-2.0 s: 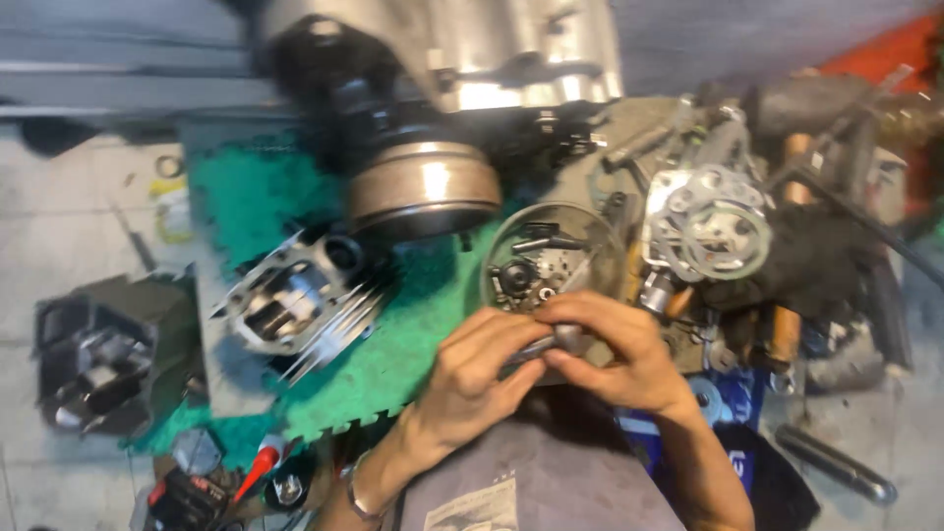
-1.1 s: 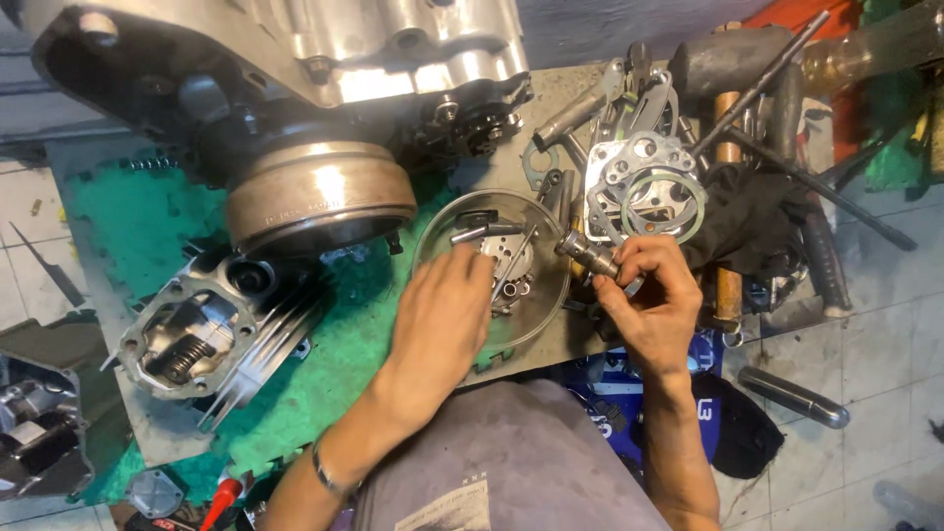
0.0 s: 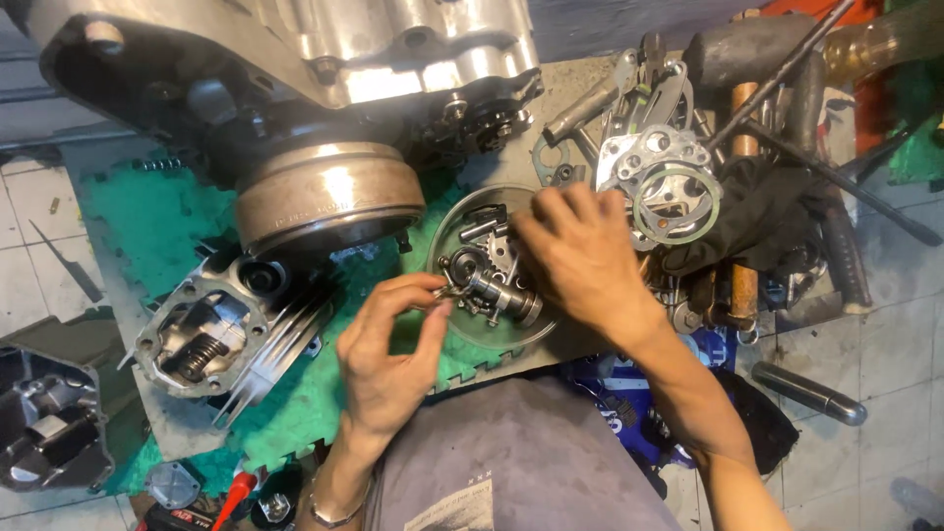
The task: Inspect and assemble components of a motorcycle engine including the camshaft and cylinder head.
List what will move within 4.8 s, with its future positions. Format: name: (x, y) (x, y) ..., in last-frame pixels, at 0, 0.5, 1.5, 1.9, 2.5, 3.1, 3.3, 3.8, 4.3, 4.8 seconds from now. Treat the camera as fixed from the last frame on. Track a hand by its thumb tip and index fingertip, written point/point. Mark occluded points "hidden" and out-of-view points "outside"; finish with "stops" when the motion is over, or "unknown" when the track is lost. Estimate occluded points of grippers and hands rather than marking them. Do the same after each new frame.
steel camshaft with sprocket: (503, 296) (493, 291) (521, 221) stops
steel rocker arm: (443, 292) (426, 285) (455, 288) (477, 292) (508, 298) (504, 297) (495, 303) (492, 290) (482, 301) (472, 313)
black rag: (764, 211) (764, 211) (764, 211) (764, 211) (764, 211) (764, 211) (764, 211) (851, 224) (536, 300) (547, 350)
left hand: (441, 304)/(429, 295) (439, 283)/(420, 272) (467, 282)/(454, 269) (479, 270)/(474, 257) (518, 313)/(511, 283) (510, 320)/(501, 283) (505, 324)/(491, 290) (484, 293)/(482, 285) (501, 325)/(525, 308) (527, 396)/(550, 372)
right hand: (543, 252)/(521, 216) (505, 305)/(503, 254) (523, 294)/(533, 270) (526, 305)/(532, 282) (526, 303)/(537, 294) (543, 305)/(555, 286) (739, 239)/(742, 238) (839, 287)/(864, 282) (569, 319)/(576, 267) (588, 341)/(585, 328)

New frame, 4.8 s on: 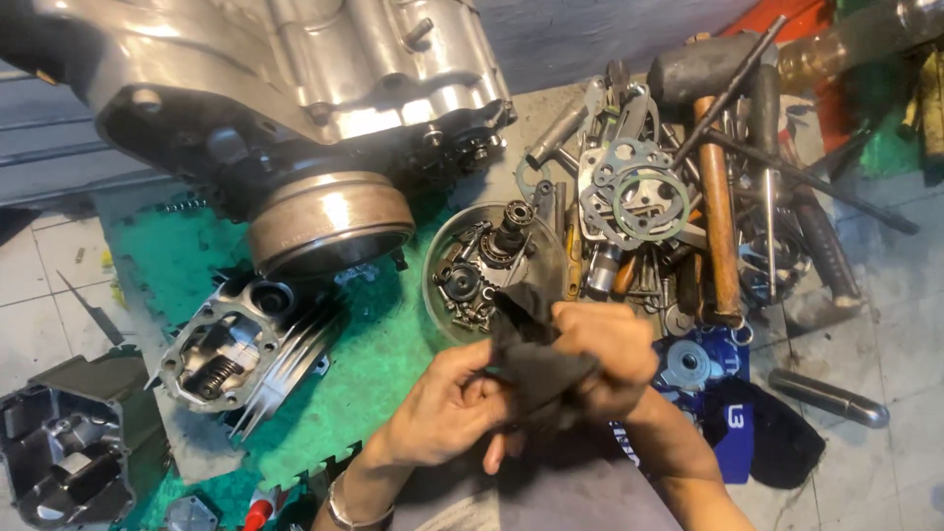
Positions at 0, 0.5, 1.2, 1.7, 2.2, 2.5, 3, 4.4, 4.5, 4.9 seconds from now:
steel rocker arm: (466, 326) (457, 337) (414, 354) (428, 343) (438, 344) (433, 340) (423, 349) (406, 366) (424, 372) (472, 363)
black rag: (538, 358) (792, 212) (733, 214) stops
left hand: (521, 402)/(542, 379) (436, 334)/(469, 298) (430, 362)/(408, 346) (440, 367)/(409, 342) (449, 377)/(429, 318) (444, 371)/(420, 315) (435, 376)/(400, 320) (294, 430)/(264, 429) (245, 443)/(192, 425) (268, 394)/(209, 313)
right hand: (574, 346)/(573, 335) (709, 281)/(716, 275) (497, 309)/(515, 298) (500, 296)/(480, 248) (484, 278)/(453, 254) (480, 311)/(456, 277) (468, 316)/(468, 304) (415, 363)/(408, 351) (428, 360)/(420, 351) (480, 355)/(474, 349)

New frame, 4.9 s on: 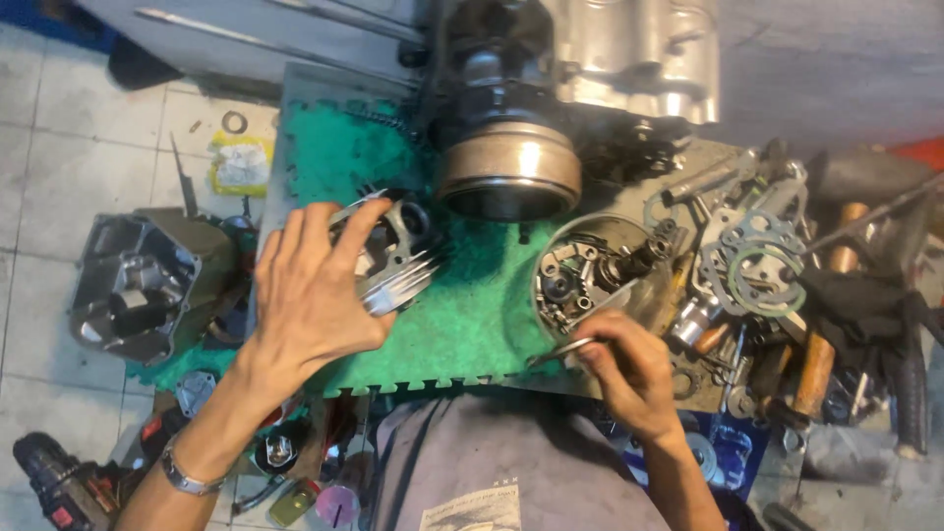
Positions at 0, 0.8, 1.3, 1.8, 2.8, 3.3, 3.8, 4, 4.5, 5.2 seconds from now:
steel rocker arm: (563, 351) (669, 313) (511, 299) (483, 302) (474, 288) (475, 292) (479, 292) stops
finned aluminium cylinder head: (381, 251) (508, 302) (498, 306) (494, 303) (488, 299) (489, 302) (494, 309) stops
left hand: (391, 297)/(390, 202) (473, 354)/(573, 273) (438, 300)/(439, 287) (441, 300)/(453, 287) (445, 295)/(445, 283) (442, 296)/(441, 283) (445, 295)/(441, 280) (446, 297)/(442, 282) (418, 309)/(422, 310) (445, 318)/(446, 306)
right hand: (578, 346)/(576, 337) (678, 314)/(689, 311) (538, 313)/(544, 302) (505, 305)/(505, 289) (502, 313)/(490, 281) (503, 310)/(498, 286) (565, 316)/(560, 296) (638, 329)/(640, 315) (654, 337)/(663, 321) (577, 298)/(589, 275)

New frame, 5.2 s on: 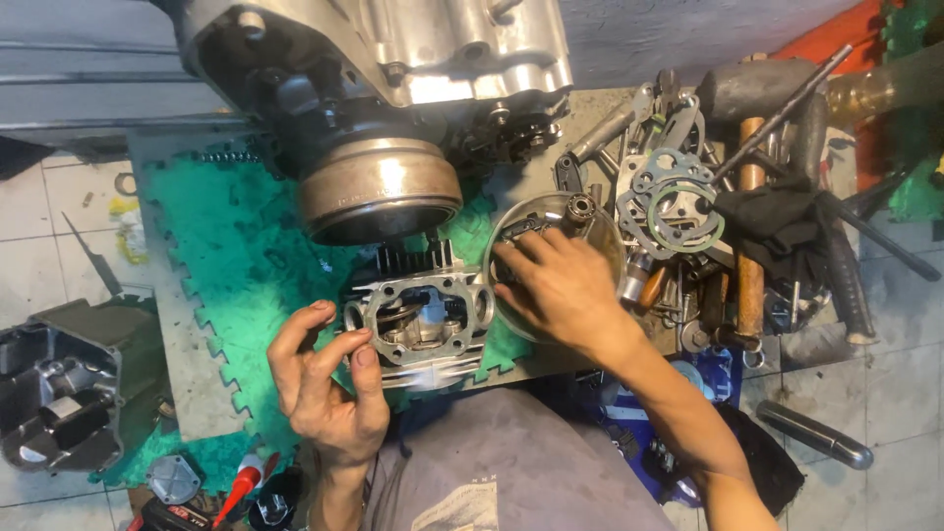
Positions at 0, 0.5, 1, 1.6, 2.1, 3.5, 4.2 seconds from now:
left hand: (363, 346)/(359, 333) (357, 345)/(347, 333) (419, 372)/(414, 362) (429, 388)/(363, 322) (413, 372)/(402, 323) (423, 339)/(433, 316) (498, 384)/(493, 354)
right hand: (503, 281)/(510, 254) (565, 292)/(555, 275) (472, 372)/(460, 349) (449, 355)/(426, 325) (458, 349)/(425, 321) (567, 274)/(534, 243) (523, 366)/(533, 332)

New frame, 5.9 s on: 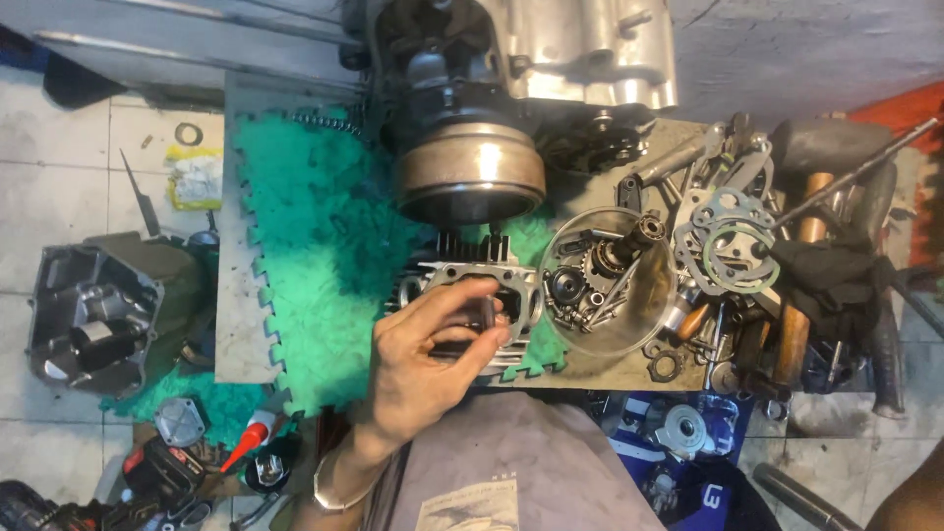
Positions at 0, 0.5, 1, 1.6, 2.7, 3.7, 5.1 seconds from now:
steel rocker shaft pin: (488, 311) (469, 319) (466, 311) (450, 291) (480, 314) (388, 320) (419, 310)
oil bottle with green cap and spout: hidden (846, 308) (770, 281) (745, 287) (750, 286) (745, 278) (730, 264)
left hand: (498, 335)/(484, 275) (474, 326)/(478, 307) (480, 345)/(463, 270) (429, 315)/(450, 276) (471, 305)/(481, 281) (412, 340)/(389, 279) (421, 319)/(404, 280)

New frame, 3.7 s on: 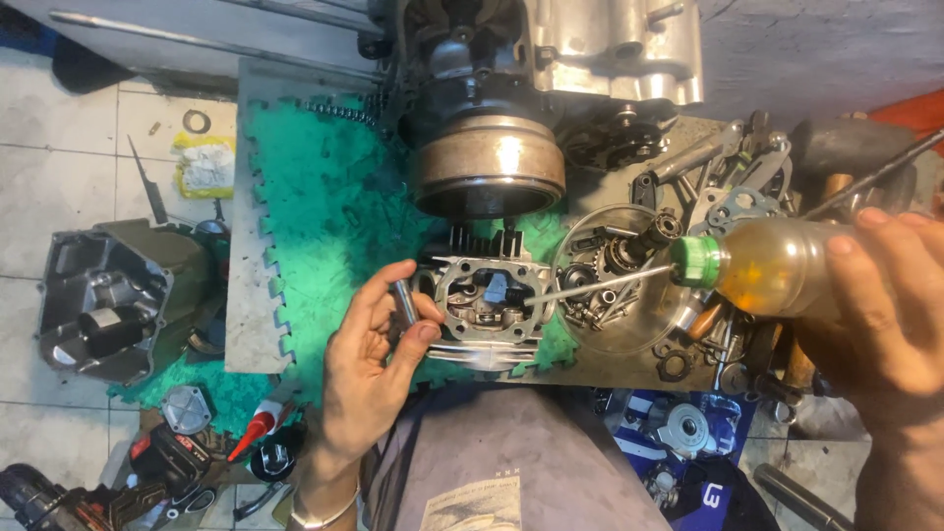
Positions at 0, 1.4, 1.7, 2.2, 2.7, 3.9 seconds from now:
steel rocker shaft pin: (406, 304) (439, 295) (475, 308) (518, 320) (516, 315) (417, 276)
oil bottle with green cap and spout: (789, 268) (767, 256) (773, 264) (798, 265) (810, 269) (734, 114)
left hand: (430, 325)/(407, 262) (440, 304)/(425, 263) (497, 331)/(484, 271) (541, 356)/(519, 280) (545, 354)/(521, 278) (438, 281)/(414, 255)
right hand: (775, 285)/(835, 242) (765, 267)/(808, 236) (773, 289)/(812, 234) (807, 284)/(843, 248) (827, 293)/(858, 256) (695, 150)/(744, 97)

